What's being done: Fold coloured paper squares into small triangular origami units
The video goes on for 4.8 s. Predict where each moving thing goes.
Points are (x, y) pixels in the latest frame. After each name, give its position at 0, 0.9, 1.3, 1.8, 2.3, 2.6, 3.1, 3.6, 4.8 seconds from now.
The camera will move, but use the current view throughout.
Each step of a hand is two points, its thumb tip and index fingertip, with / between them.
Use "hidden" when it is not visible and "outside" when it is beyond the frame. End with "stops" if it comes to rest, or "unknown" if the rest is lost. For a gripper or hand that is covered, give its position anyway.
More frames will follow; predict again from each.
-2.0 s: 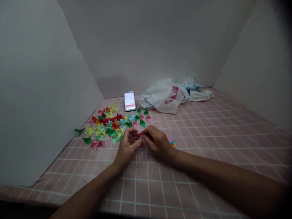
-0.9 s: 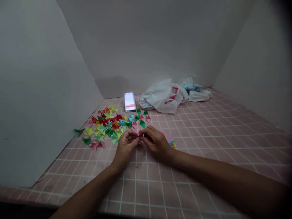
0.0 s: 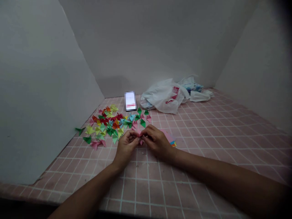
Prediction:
folded pink origami unit: (141, 139) (141, 139) (141, 138) (140, 138) (140, 141) (140, 144) (140, 145) (141, 145) (139, 142)
left hand: (142, 137)/(139, 136) (142, 137)/(138, 134) (142, 138)/(139, 135) (138, 135)/(140, 137) (138, 135)/(137, 140) (135, 139)/(136, 143) (135, 140)/(136, 145) (137, 139)/(136, 145) (138, 142)/(140, 143)
right hand: (143, 136)/(141, 138) (145, 136)/(143, 139) (145, 136)/(144, 140) (145, 137)/(144, 142) (143, 138)/(143, 142) (142, 142)/(142, 144) (142, 142)/(143, 145) (142, 141)/(143, 145) (144, 128)/(144, 129)

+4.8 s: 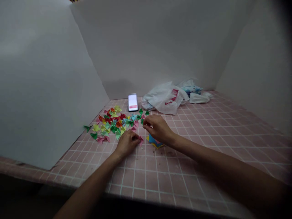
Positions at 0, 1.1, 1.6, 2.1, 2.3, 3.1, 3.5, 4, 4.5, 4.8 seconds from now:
right hand: (143, 126)/(144, 127) (142, 138)/(142, 140) stops

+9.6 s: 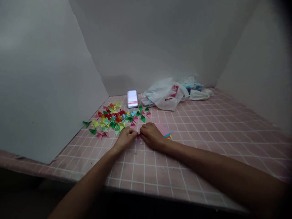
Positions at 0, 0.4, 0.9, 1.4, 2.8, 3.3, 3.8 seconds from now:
folded pink origami unit: (139, 135) (139, 135) (138, 135) (140, 136) (122, 128) (88, 134) (88, 136)
left hand: (136, 133)/(135, 138) (137, 132)/(135, 137) (135, 132)/(135, 136) (137, 135)/(138, 130) (120, 130)/(121, 130) (89, 135)/(90, 134) (85, 138)/(87, 136)
right hand: (141, 134)/(142, 136) (141, 134)/(141, 135) (141, 134)/(142, 136) (141, 132)/(142, 134) (146, 114)/(146, 117) (147, 115)/(147, 118) (148, 116)/(148, 119)

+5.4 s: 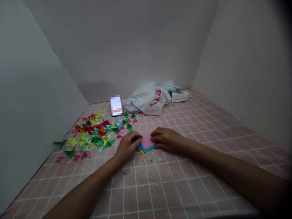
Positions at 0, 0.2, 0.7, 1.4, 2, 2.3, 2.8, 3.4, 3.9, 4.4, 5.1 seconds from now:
pink paper square: (147, 140) (147, 140) (148, 141) (148, 139) (143, 141) (142, 137) (143, 144) (144, 145) (142, 144) (141, 142) (144, 143)
left hand: (140, 140)/(142, 139) (142, 142)/(144, 138) (143, 142)/(146, 139) (143, 139)/(146, 137) (138, 137)/(137, 144) (136, 135)/(135, 145) (139, 139)/(136, 146) (132, 141)/(135, 141) (136, 139)/(132, 149) (136, 139)/(139, 138) (139, 137)/(137, 148)

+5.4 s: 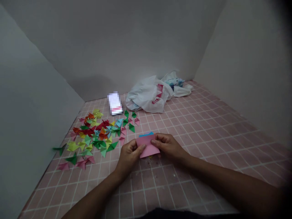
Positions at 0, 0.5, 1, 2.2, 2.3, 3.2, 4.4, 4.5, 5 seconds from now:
left hand: (147, 145)/(146, 146) (147, 145)/(146, 146) (144, 144)/(145, 146) (140, 143)/(140, 142) (139, 143)/(139, 143) (138, 144)/(140, 144) (143, 142)/(142, 141) (144, 142)/(142, 142) (146, 145)/(144, 148)
right hand: (150, 141)/(154, 146) (150, 143)/(150, 147) (150, 143)/(148, 144) (153, 142)/(149, 141) (154, 142)/(150, 142) (156, 143)/(154, 145) (152, 147)/(147, 143) (152, 144)/(147, 144) (151, 143)/(151, 147)

